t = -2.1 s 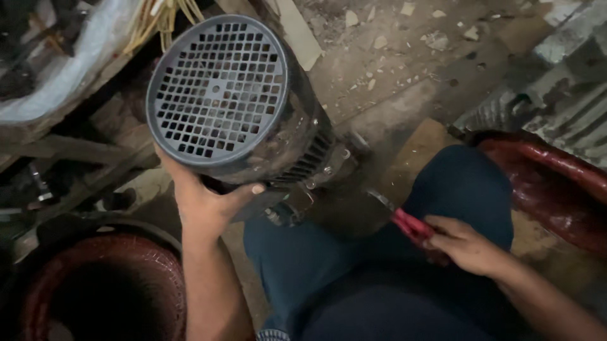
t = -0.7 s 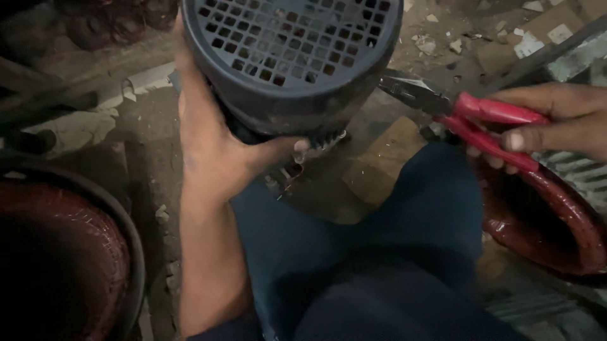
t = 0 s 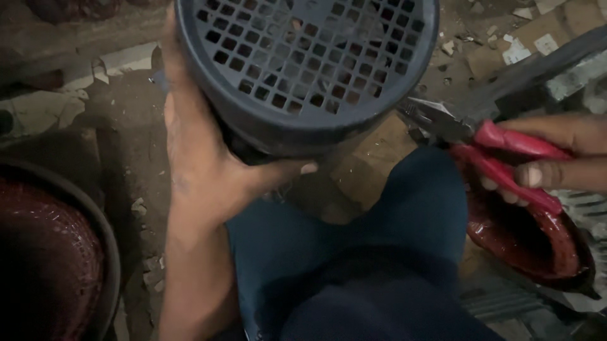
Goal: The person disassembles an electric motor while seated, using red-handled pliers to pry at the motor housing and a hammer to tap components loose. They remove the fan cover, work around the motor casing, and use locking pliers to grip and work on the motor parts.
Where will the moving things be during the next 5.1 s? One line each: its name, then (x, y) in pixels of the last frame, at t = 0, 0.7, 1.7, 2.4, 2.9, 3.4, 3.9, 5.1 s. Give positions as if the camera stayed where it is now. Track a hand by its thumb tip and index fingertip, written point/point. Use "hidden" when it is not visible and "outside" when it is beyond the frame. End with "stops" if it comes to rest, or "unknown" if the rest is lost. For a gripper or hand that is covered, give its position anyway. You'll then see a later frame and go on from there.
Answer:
red-handled pliers: (472, 142) (473, 134) (415, 141) (442, 117) (468, 109) (437, 143) (422, 130) (386, 182)
electric motor with gray grille fan cover: (303, 76) (305, 82) (310, 77) (310, 77) (310, 77) (310, 77) (310, 77) (204, 80)
left hand: (317, 163)/(168, 21) (313, 165)/(180, 33) (402, 150)/(401, 135) (407, 111)/(423, 107) (438, 110)/(452, 107) (438, 218)/(429, 185) (353, 59)/outside (127, 65)/(119, 34)
right hand: (514, 175)/(491, 156) (483, 178)/(496, 144) (462, 180)/(433, 156) (558, 176)/(593, 121) outside (536, 190)/(543, 140) (516, 192)/(532, 146) (479, 182)/(505, 144)

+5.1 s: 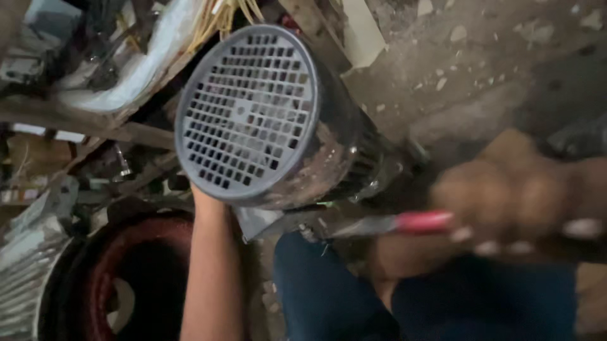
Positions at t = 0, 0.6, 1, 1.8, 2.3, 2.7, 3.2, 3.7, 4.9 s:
red-handled pliers: (408, 224) (451, 173) (427, 156) (426, 170) (423, 170) (423, 169) (419, 164) (421, 143) (80, 134)
electric motor with gray grille fan cover: (280, 137) (276, 124) (275, 120) (266, 130) (259, 131) (257, 133) (259, 132) (262, 124) (199, 97)
left hand: (223, 142)/(219, 122) (234, 140)/(215, 117) (233, 138)/(212, 115) (235, 150)/(219, 126) (227, 146)/(217, 124) (223, 145)/(215, 125) (226, 149)/(214, 126) (235, 145)/(224, 123) (97, 133)/(167, 119)
right hand: (541, 223)/(572, 169) outside outside/(594, 137) (594, 267)/(565, 213) (599, 265)/(571, 230) (576, 264)/(558, 229) (581, 264)/(584, 228) (606, 208)/outside outside

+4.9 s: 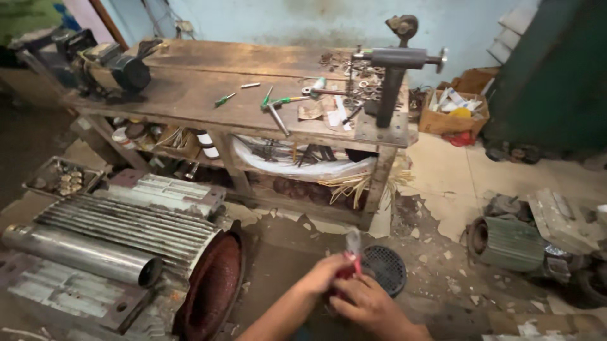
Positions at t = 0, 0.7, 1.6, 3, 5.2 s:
red-handled pliers: (354, 258) hidden (248, 118) stops
left hand: (352, 256)/(359, 259) (261, 111)/(262, 111) (384, 287)/(378, 254) (490, 140)/(476, 131) (439, 50)/(440, 54)
right hand: (347, 315)/(334, 302) (357, 266)/(371, 256) (412, 312)/(418, 299) (497, 152)/(490, 150) (345, 111)/(343, 115)

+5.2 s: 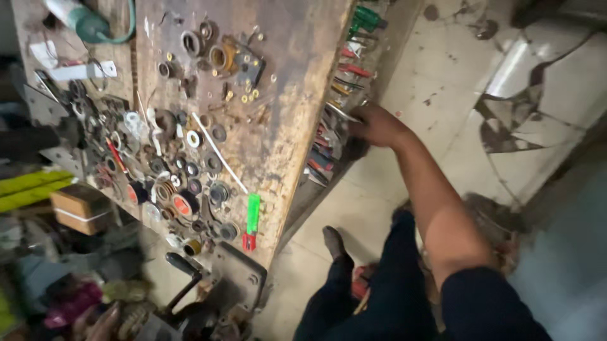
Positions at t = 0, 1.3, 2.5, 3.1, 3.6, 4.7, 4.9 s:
silver locking pliers: (343, 115) (99, 294) outside outside outside (15, 100) (42, 90)
left hand: (162, 334)/(112, 315) (88, 333)/(99, 309) outside outside outside outside/(17, 103) (11, 88)/(33, 96)
right hand: (346, 127)/(350, 120) (143, 307)/(144, 288) (19, 176)/(21, 167) outside outside outside/(8, 82) (32, 55)/(45, 61)

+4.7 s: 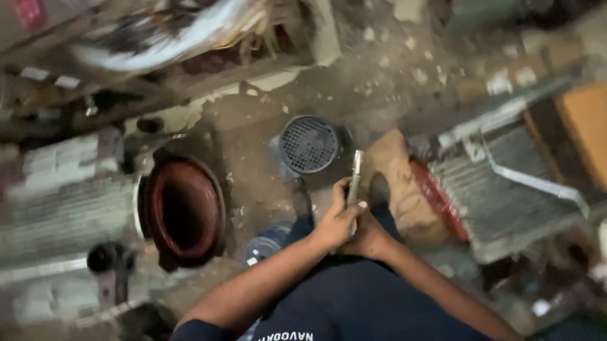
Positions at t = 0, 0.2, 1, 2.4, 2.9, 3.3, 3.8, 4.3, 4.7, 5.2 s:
silver locking pliers: (355, 185) (358, 206) (318, 191) (296, 188) (289, 179) (283, 178) (298, 187) (356, 182) (347, 129) (294, 114)
electric motor with gray grille fan cover: (311, 146) (311, 146) (310, 157) (318, 152) (317, 154) (312, 151) (329, 154) (299, 149) stops
left hand: (363, 202)/(354, 177) (359, 222)/(356, 194) (336, 136)/(338, 126) (313, 164)/(321, 126) (316, 163)/(317, 125) (314, 160)/(310, 123) (322, 171)/(324, 139) (361, 195)/(379, 189) (356, 117)/(400, 99) (305, 185)/(310, 67)
right hand: (335, 250)/(339, 208) (325, 235)/(329, 226) (298, 208)/(321, 186) (284, 212)/(308, 193) (277, 209)/(296, 190) (273, 210)/(295, 192) (285, 219)/(302, 204) (319, 227)/(356, 209) (352, 221)/(368, 210) (353, 200)/(362, 191)

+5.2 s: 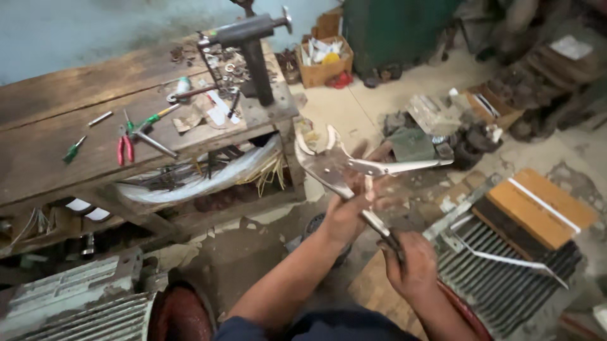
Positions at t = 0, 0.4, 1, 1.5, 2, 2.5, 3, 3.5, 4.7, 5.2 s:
silver locking pliers: (349, 177) (329, 167) (298, 157) (298, 151) (296, 151) (293, 145) (293, 143) (291, 141) (327, 195) (336, 297)
left hand: (372, 196)/(365, 145) (332, 178)/(338, 146) (290, 170)/(302, 132) (291, 163)/(301, 129) (289, 158)/(303, 124) (290, 158)/(300, 120) (292, 153)/(305, 119) (293, 155)/(307, 120) (331, 213)/(350, 192) (339, 315)/(338, 307)
right hand: (385, 245)/(392, 231) (383, 221)/(370, 215) (334, 235)/(357, 224) (334, 230)/(349, 222) (338, 214)/(337, 218) (340, 211)/(327, 217) (316, 224)/(340, 209) (331, 206)/(316, 213) (340, 269)/(370, 251) (310, 329)/(335, 307)

